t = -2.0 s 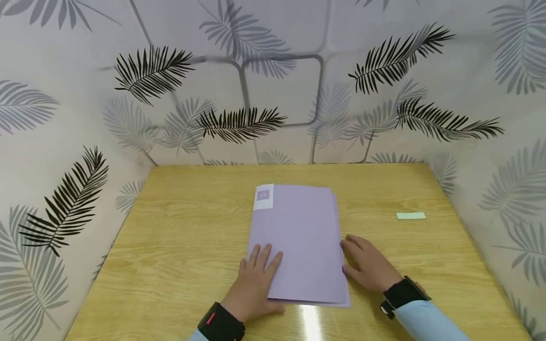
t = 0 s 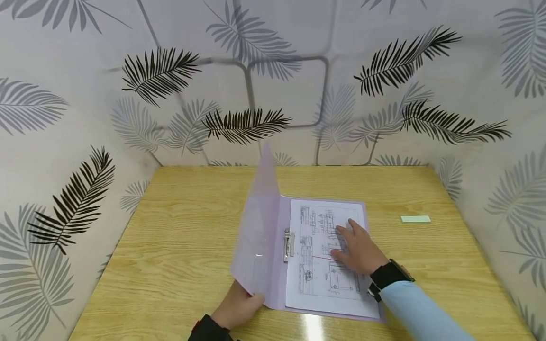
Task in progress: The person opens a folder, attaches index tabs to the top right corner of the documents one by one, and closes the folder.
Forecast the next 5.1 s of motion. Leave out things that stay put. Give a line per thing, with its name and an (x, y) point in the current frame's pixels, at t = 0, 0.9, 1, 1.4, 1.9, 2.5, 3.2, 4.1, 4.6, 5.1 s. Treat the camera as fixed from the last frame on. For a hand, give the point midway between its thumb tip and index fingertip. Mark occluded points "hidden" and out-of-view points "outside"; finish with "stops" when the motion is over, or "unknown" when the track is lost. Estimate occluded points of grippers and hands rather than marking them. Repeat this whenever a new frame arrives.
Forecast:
purple folder: (288, 248) (294, 244) (294, 245) (285, 252) (280, 262) stops
left hand: (267, 271) (200, 239) (203, 243) (246, 256) (279, 259) (276, 263) (273, 271) (273, 273) (271, 272) (278, 273)
right hand: (330, 234) (337, 230) (337, 230) (334, 232) (334, 234) (333, 238) (331, 245) (373, 216) (410, 216) (409, 218)

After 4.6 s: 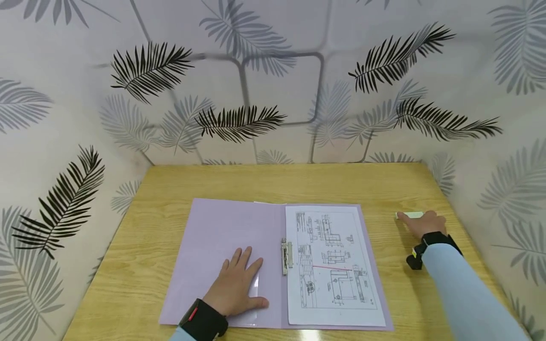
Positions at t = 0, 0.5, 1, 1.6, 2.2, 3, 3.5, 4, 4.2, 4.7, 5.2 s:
light green index tab pad: (409, 215) (410, 215) (401, 216) (343, 225) (305, 253) stops
left hand: (268, 272) (275, 273) (283, 266) (308, 255) (308, 243) (307, 241) (305, 239) (303, 238) (305, 241) (303, 245) (306, 251)
right hand: (404, 212) (403, 214) (399, 208) (346, 224) (309, 251) (308, 253) (308, 255) (308, 254) (306, 253) (308, 254) (311, 255)

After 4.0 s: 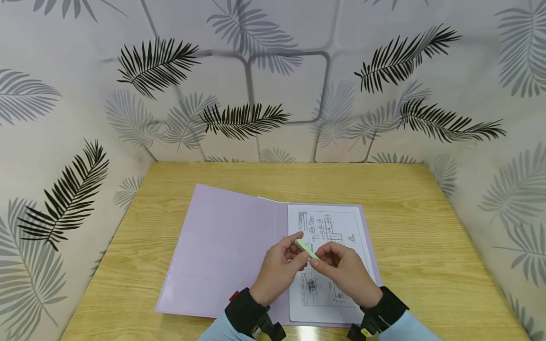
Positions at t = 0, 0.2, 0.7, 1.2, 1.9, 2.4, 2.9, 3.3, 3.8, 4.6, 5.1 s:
light green index tab pad: (308, 251) (309, 252) (311, 253) (312, 252) (313, 255) (319, 256) (356, 228) (377, 199) (368, 196) stops
single light green index tab: hidden hidden hidden hidden (310, 271) (306, 264) (305, 262) (306, 263) (309, 264) (309, 266) (304, 260)
left hand: (305, 236) (308, 239) (305, 243) (308, 248) (308, 251) (303, 256) (302, 255) (303, 256) (304, 257) (305, 258) (303, 249)
right hand: (310, 252) (308, 251) (310, 252) (313, 253) (312, 256) (321, 252) (351, 225) (374, 200) (367, 199) (364, 201) (350, 206)

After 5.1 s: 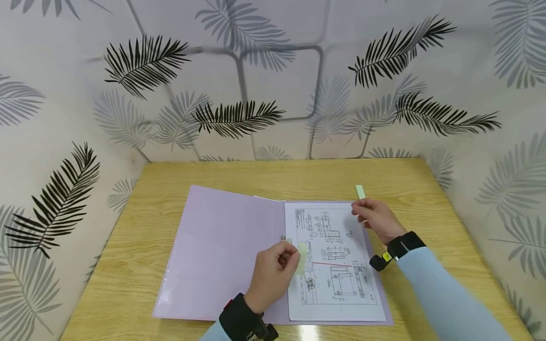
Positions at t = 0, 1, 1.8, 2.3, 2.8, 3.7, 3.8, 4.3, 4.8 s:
single light green index tab: (301, 259) (312, 255) (306, 250) (321, 234) (355, 207) stops
left hand: (300, 248) (307, 249) (306, 243) (308, 237) (308, 236) (308, 240) (308, 240) unknown
right hand: (347, 203) (305, 240) (308, 242) (317, 228) (342, 203) (344, 207) stops

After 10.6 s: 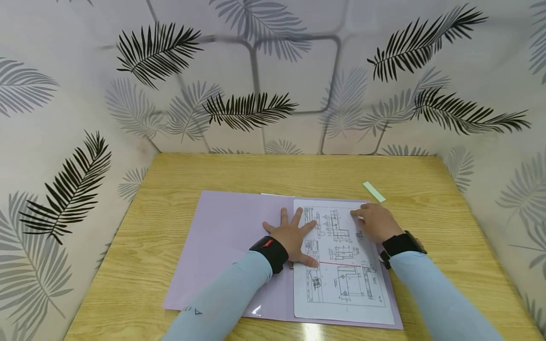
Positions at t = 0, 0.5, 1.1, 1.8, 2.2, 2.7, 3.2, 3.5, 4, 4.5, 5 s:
right hand: (350, 213) (355, 212) (356, 207) (351, 214) (360, 211) (363, 232) (356, 229) (356, 229) stops

